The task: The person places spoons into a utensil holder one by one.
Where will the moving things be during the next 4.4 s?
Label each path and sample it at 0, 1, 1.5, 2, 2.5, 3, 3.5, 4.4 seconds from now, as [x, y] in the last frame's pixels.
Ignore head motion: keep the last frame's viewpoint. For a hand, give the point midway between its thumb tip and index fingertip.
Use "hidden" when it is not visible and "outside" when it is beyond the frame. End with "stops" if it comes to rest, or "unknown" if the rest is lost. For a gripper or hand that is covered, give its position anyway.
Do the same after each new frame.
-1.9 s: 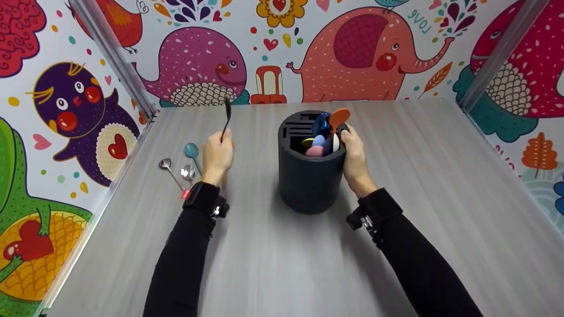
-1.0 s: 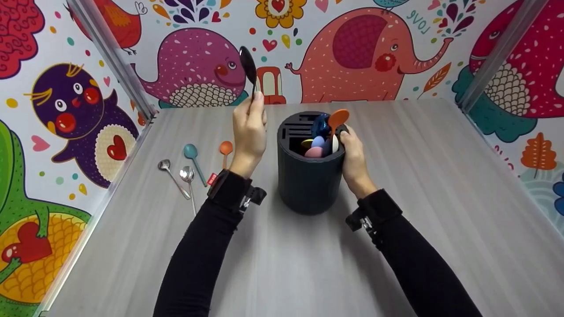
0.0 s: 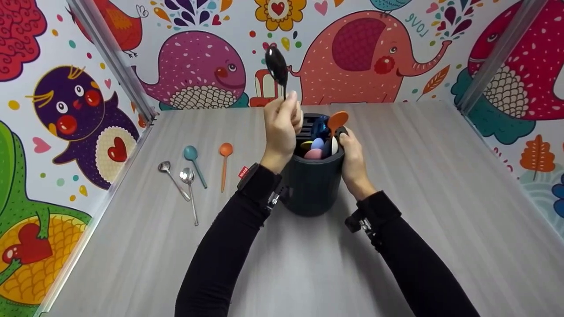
black spoon: [282, 79] [307, 110] [318, 123] stops
left hand: [291, 112] [304, 105] [284, 96] [247, 99] [235, 108] [214, 127] [219, 150] [221, 179]

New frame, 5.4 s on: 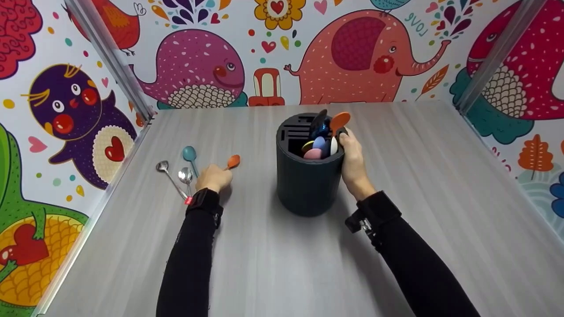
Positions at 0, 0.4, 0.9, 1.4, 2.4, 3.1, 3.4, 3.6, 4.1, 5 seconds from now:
small orange spoon: [231, 165] [232, 150] [238, 129] [253, 110] [270, 80] [296, 85] [289, 107] [296, 144] stops
left hand: [224, 179] [227, 165] [239, 150] [253, 135] [279, 107] [302, 116] [307, 113] [306, 103] [288, 99] [251, 101]

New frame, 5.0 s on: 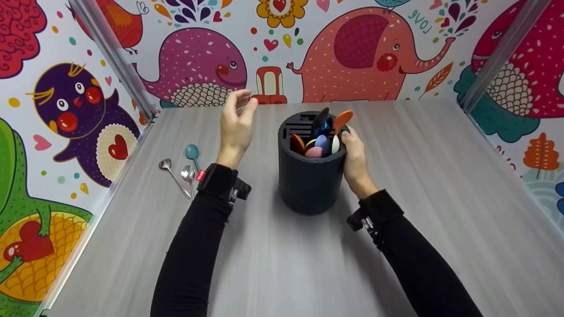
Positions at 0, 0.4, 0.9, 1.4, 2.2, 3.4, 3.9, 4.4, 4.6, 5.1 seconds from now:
teal spoon: [195, 160] [195, 160] [195, 160] [195, 160] [194, 159] [219, 166] [225, 153] [227, 130] [228, 121] [240, 98]
left hand: [253, 100] [233, 111] [216, 137] [207, 161] [208, 180] [210, 181] [219, 166] [228, 148] [232, 138] [248, 118]

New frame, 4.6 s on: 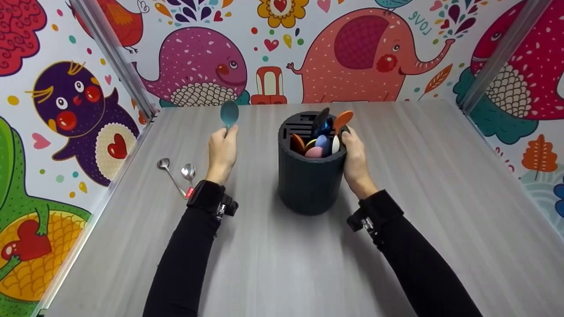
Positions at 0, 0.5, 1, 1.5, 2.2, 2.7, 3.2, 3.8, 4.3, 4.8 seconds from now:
teal spoon: [229, 121] [241, 97] [265, 85] [284, 86] [285, 105] [299, 145] stops
left hand: [233, 138] [249, 117] [272, 108] [292, 109] [303, 111] [298, 98] [281, 106] [246, 121] [207, 150] [192, 179]

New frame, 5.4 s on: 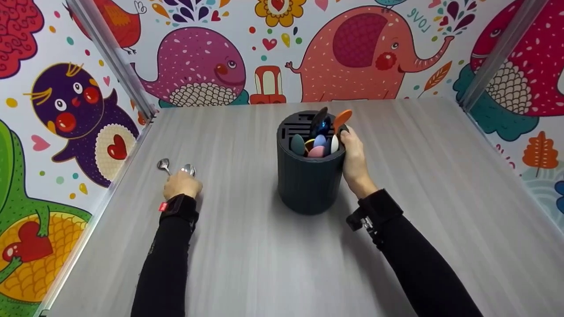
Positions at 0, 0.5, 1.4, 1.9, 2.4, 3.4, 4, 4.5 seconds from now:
long silver spoon: [189, 171] [200, 173] [218, 149] [225, 133] [237, 114] [251, 73] [266, 78] [282, 102]
left hand: [189, 187] [195, 189] [216, 165] [226, 150] [243, 132] [264, 93] [282, 98] [300, 105]

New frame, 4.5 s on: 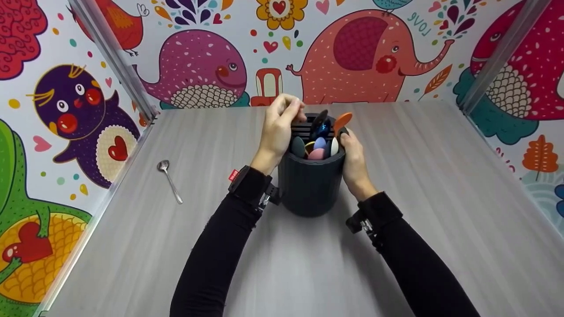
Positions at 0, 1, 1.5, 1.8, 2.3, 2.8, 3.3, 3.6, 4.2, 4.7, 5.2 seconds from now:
long silver spoon: [280, 101] [301, 135] stops
small silver spoon: [169, 180] [169, 180] [169, 180] [169, 180] [169, 180] [169, 180] [169, 180] [162, 170] [183, 177] [183, 175] [192, 167]
left hand: [301, 107] [275, 105] [242, 108] [218, 111] [184, 132] [175, 156] [185, 178] [184, 192] [182, 192] [184, 193] [192, 184]

